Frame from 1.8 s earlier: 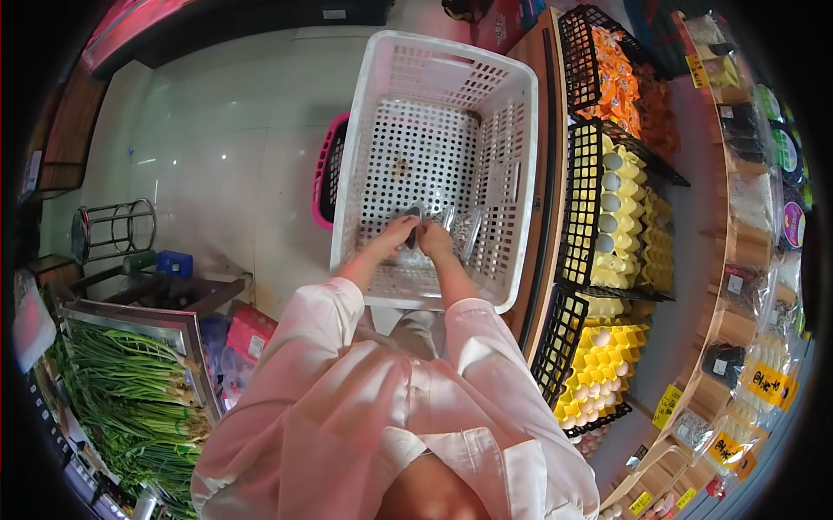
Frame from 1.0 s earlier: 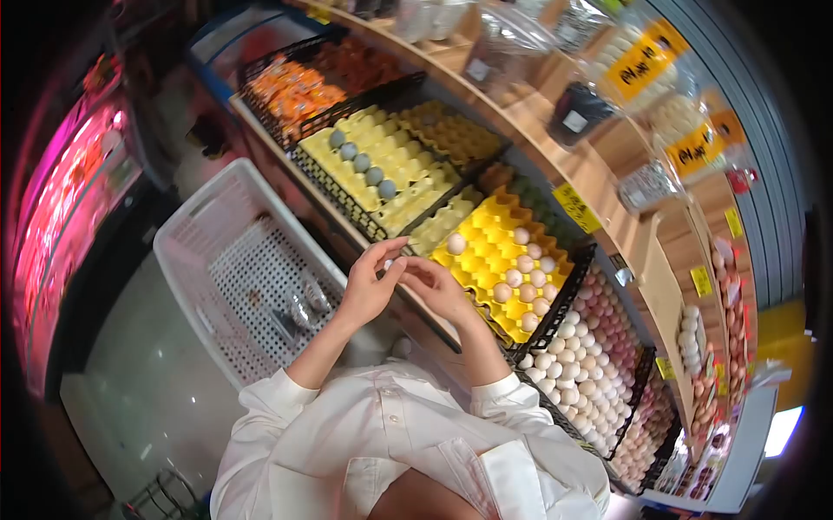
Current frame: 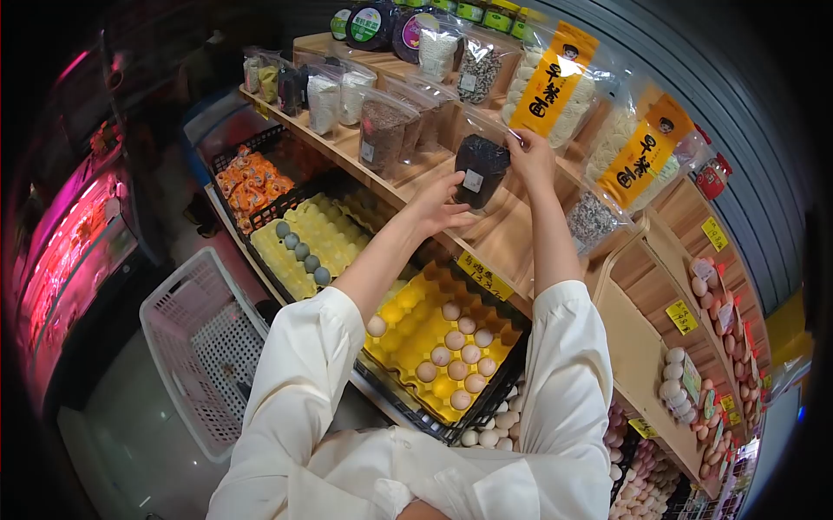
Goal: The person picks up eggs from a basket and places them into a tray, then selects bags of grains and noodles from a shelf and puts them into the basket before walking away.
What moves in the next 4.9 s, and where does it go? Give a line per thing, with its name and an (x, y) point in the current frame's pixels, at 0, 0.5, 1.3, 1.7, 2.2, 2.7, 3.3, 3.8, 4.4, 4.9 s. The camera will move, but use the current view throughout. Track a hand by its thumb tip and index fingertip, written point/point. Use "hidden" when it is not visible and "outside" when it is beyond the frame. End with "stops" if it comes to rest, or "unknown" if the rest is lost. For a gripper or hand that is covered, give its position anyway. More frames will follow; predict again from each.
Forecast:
clear bag of black grains: (482, 165) (417, 191) (197, 386) (220, 401) (243, 409) stops
left hand: (462, 173)/(457, 176) (393, 225)/(375, 175) (178, 381)/(182, 377) (196, 390)/(203, 397) (221, 392)/(228, 401) (227, 404)/(229, 409) (225, 406)/(226, 408) (233, 393)/(229, 389) (312, 373)/(308, 349) (494, 273)/(507, 243)
right hand: (507, 136)/(511, 133) (454, 168)/(448, 150) (186, 380)/(191, 380) (212, 399)/(217, 401) (238, 406)/(243, 407) (238, 417)/(241, 413) (228, 418)/(230, 411) (230, 404)/(227, 395) (305, 381)/(302, 363) (527, 337)/(532, 303)

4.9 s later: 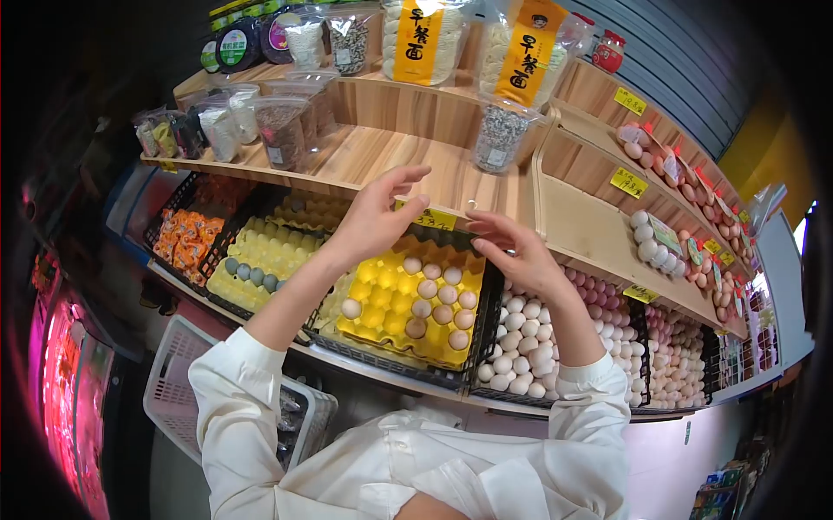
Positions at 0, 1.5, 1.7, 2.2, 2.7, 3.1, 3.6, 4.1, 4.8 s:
clear bag of speckled mixed grains: (501, 135) (391, 224) (291, 342) (238, 425) (248, 419) (269, 408) (276, 394) (260, 385) (260, 385)
left hand: (424, 200)/(425, 171) (340, 180)/(339, 173) (235, 327)/(235, 324) (206, 400)/(219, 419) (220, 395)/(226, 398) (240, 381)/(244, 383) (256, 380)/(258, 383) (259, 398)/(252, 390) (337, 276)/(342, 261)
right hand: (482, 244)/(472, 213) (439, 167)/(424, 154) (307, 307)/(294, 300) (221, 411)/(222, 409) (246, 424)/(239, 406) (281, 416)/(276, 409) (281, 416)/(276, 412) (283, 414)/(279, 412) (406, 282)/(395, 266)

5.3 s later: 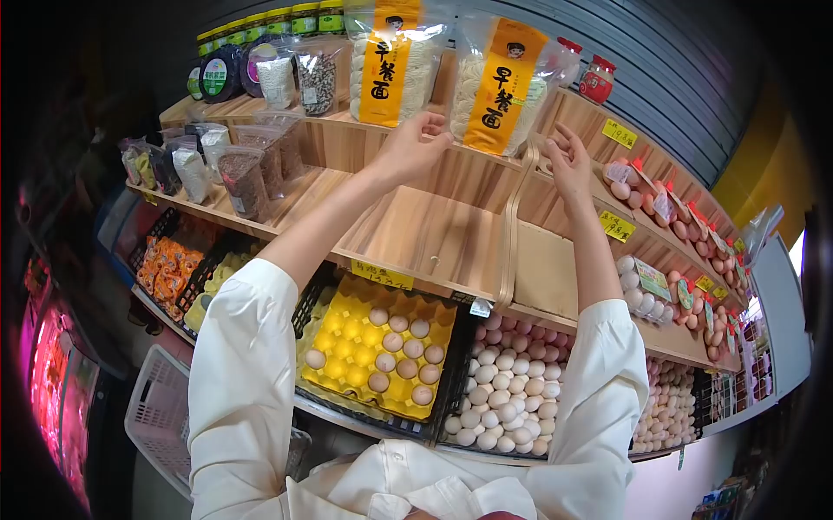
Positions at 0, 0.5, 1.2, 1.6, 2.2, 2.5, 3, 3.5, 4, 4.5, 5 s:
noodle bag with orange label: (501, 88) (502, 90) (508, 99) (512, 122) (151, 445) (134, 481) (177, 497) (226, 479) (235, 471) (250, 470) (241, 470)
left hand: (450, 135)/(441, 121) (475, 68)/(443, 54) (477, 57)/(475, 58) (460, 55)/(463, 58) (94, 382)/(99, 389) (112, 456)/(117, 461) (173, 488)/(175, 487) (231, 483)/(235, 479) (247, 481)/(251, 479) (261, 481)/(262, 479) (250, 474)/(248, 467)
right hand: (547, 143)/(556, 127) (551, 90)/(572, 85) (553, 90)/(547, 86) (577, 96)/(564, 91) (199, 384)/(190, 360) (162, 449)/(159, 433) (188, 464)/(184, 457) (238, 454)/(236, 453) (244, 445)/(243, 444) (264, 446)/(269, 447) (261, 461)/(255, 459)

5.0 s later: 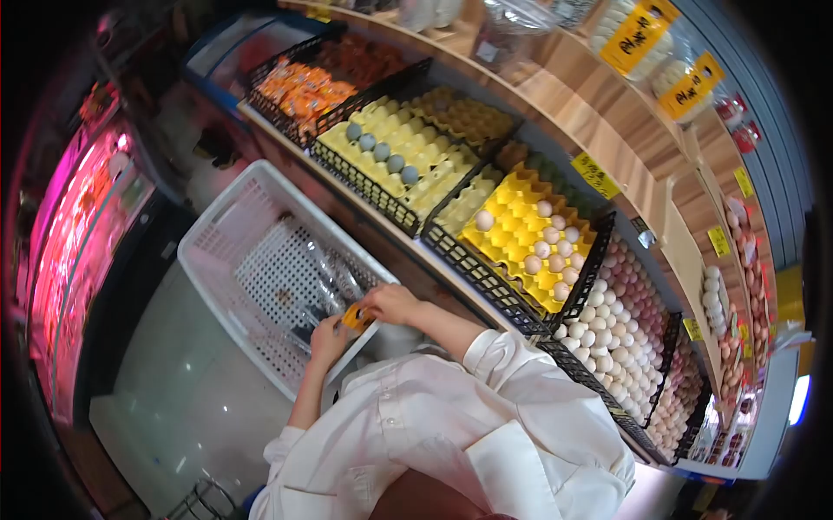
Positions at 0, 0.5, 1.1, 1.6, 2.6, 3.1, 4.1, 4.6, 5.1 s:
noodle bag with orange label: (636, 35) (636, 35) (636, 35) (640, 35) (656, 45) (632, 116) (282, 350) (307, 362) (307, 362)
left hand: (345, 326)/(342, 317) (526, 238)/(531, 225) (632, 74)/(623, 58) (632, 33)/(600, 13) (651, 9)/(645, 8) (642, 57)/(639, 59) (257, 357)/(258, 353) (288, 380)/(287, 375) (290, 384)/(288, 382)
right hand: (374, 311)/(365, 308) (559, 234)/(550, 220) (670, 112)/(672, 97) (665, 68)/(677, 72) (699, 63)/(698, 58) (683, 126)/(681, 114) (313, 330)/(308, 327) (328, 345)/(329, 341) (322, 344)/(325, 341)

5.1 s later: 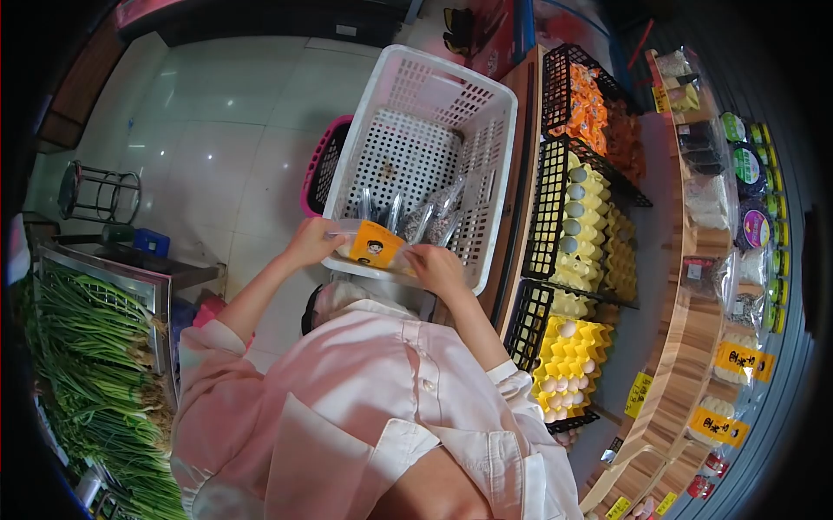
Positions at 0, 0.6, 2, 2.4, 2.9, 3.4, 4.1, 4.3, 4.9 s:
noodle bag with orange label: (375, 246) (372, 250) (376, 245) (371, 245) (359, 238) (372, 244) stops
left hand: (344, 240)/(341, 236) (345, 245)/(343, 244) (376, 258)/(379, 251) (364, 241)/(372, 225) (342, 213)/(346, 188) (237, 159)/(245, 144) (214, 108)/(225, 99) (239, 61)/(250, 56) (327, 6)/(339, 7)
right hand: (410, 256)/(411, 254) (400, 259)/(405, 259) (412, 260)/(413, 254) (416, 264)/(416, 255) (366, 237)/(376, 217) (322, 159)/(359, 151) (342, 118)/(375, 105) (356, 78)/(389, 73) (378, 44)/(396, 48)

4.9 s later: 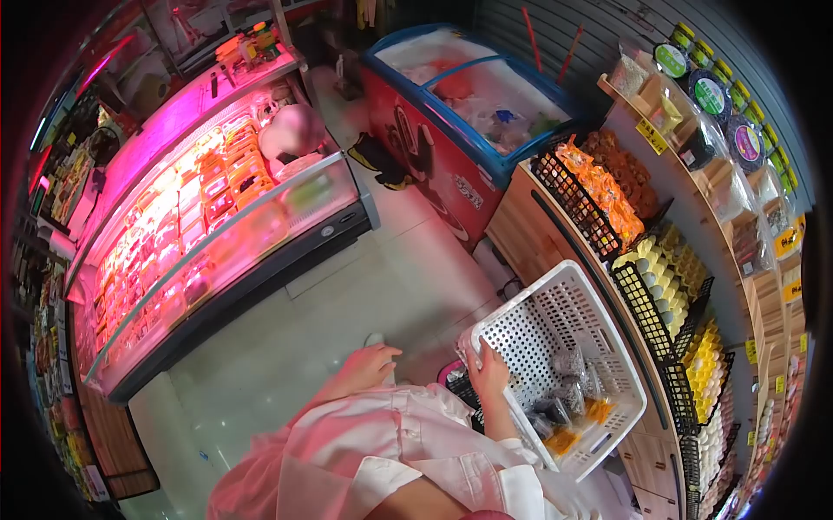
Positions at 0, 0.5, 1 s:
left hand: (392, 366)/(398, 352) (414, 253)/(425, 248) (435, 211)/(445, 211)
right hand: (472, 353)/(484, 339) (495, 309)/(509, 318) (503, 302)/(511, 314)

